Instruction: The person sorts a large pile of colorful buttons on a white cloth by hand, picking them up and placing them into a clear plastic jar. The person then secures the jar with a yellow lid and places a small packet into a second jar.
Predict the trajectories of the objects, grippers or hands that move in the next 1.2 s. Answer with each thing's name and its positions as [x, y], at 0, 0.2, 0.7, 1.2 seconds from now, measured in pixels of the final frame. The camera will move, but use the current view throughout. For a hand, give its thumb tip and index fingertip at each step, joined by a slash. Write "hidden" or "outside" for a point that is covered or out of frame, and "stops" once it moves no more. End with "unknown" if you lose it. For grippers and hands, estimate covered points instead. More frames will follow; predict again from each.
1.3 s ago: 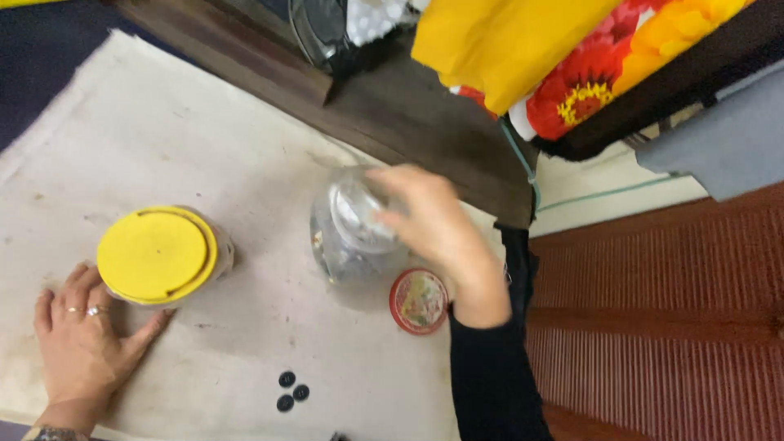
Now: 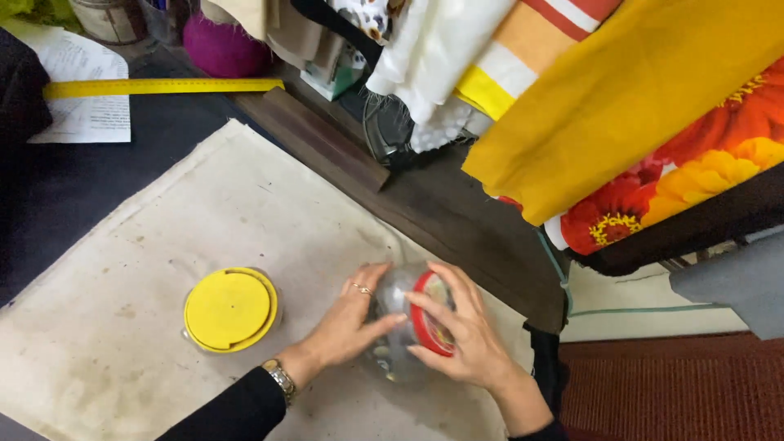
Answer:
clear plastic jar: [402, 323] [416, 328] [426, 337] [427, 335]
red jar lid: [434, 315] [462, 322] [469, 337] [469, 327]
left hand: [406, 318]/[395, 267] [416, 362]/[408, 287] [399, 381]/[436, 294] [397, 364]/[439, 288]
right hand: [408, 347]/[407, 295] [437, 353]/[446, 291] [436, 384]/[444, 312] [442, 385]/[447, 294]

